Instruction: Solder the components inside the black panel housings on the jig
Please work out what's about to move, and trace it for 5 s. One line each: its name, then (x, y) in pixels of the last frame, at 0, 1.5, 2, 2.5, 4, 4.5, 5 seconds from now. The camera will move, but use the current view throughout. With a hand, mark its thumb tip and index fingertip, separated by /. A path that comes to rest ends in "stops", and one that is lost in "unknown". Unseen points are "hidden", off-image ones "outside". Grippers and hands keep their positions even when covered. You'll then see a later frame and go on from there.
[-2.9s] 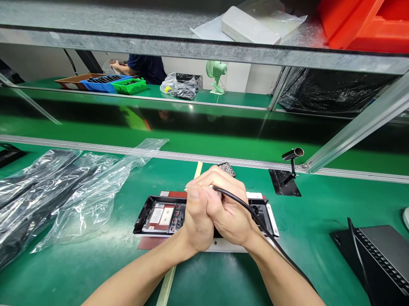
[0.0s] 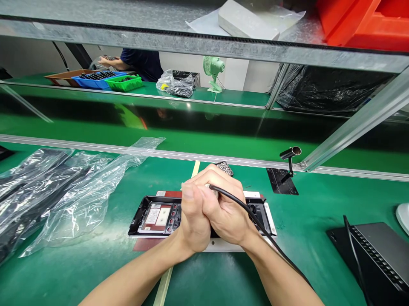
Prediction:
right hand: (196, 188)/(189, 204) (199, 181)/(195, 200) (197, 180)/(194, 200) (197, 181)/(195, 200) (199, 182)/(196, 201) (200, 182)/(197, 201) (199, 182)/(199, 202)

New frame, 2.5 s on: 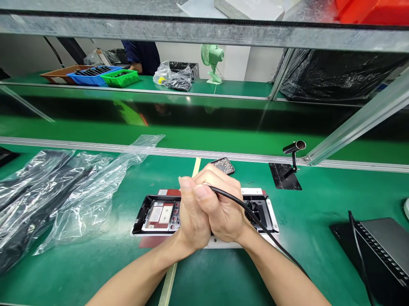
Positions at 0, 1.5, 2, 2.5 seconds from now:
left hand: (198, 183)/(202, 198) (211, 182)/(205, 201) unknown

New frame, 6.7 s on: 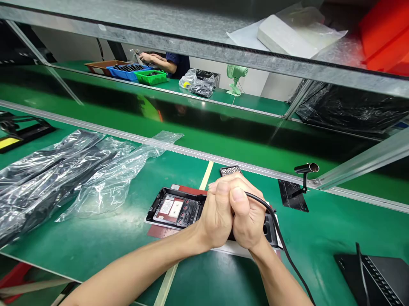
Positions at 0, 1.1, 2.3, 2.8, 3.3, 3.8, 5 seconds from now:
corded soldering iron with yellow handle: (234, 201) (229, 211) (230, 217) (226, 218) stops
left hand: (225, 185)/(231, 200) (207, 202)/(197, 213) (213, 217)/(201, 214) stops
right hand: (232, 189)/(215, 200) (247, 190)/(230, 209) (256, 196)/(232, 214) (253, 197)/(229, 216) (259, 202)/(229, 216) (258, 202)/(226, 217) (267, 205)/(229, 220)

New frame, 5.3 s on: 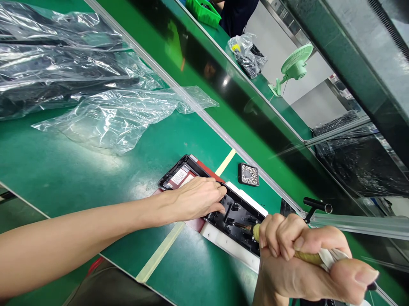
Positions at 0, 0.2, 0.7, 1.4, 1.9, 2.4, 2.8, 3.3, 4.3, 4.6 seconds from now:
right hand: outside/(303, 258) outside/(302, 258) outside/(303, 256) (402, 283)/(303, 258) outside/(302, 256) (398, 282)/(301, 258) (389, 278)/(302, 260) (383, 275)/(300, 256) (374, 270)/(301, 257) (374, 270)/(301, 257)

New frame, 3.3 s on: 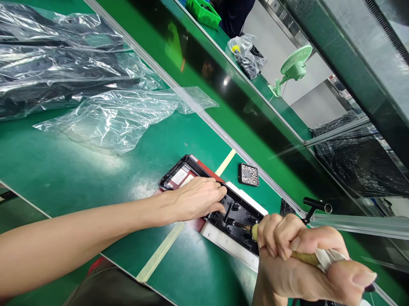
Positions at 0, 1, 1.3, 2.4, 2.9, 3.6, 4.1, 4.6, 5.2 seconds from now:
corded soldering iron with yellow handle: (292, 251) (292, 250) (292, 250) (292, 248) (292, 248) (292, 246) (291, 245) (294, 245) (325, 244)
right hand: (381, 273)/(299, 255) (373, 269)/(300, 256) (373, 269)/(301, 256) (364, 260)/(301, 252) (362, 255)/(305, 252) (364, 251)/(306, 251) (363, 251)/(304, 249) (366, 252)/(307, 250) outside/(354, 250)

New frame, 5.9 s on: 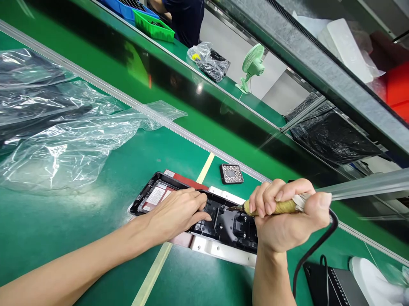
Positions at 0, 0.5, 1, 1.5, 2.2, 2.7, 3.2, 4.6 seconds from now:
corded soldering iron with yellow handle: (273, 207) (266, 204) (266, 202) (272, 202) (270, 206) (273, 204) (277, 199) (276, 195)
left hand: (209, 214)/(195, 213) (209, 214)/(195, 213) (208, 214)/(197, 212) (207, 214)/(196, 212) (243, 173)/(240, 192) (295, 165)/(287, 186) (291, 160)/(300, 193) unknown
right hand: (325, 189)/(284, 203) (311, 184)/(277, 199) (304, 180)/(271, 195) (293, 181)/(265, 195) (284, 181)/(256, 189) (290, 176)/(259, 164) (285, 174)/(257, 168) (275, 175)/(268, 150)

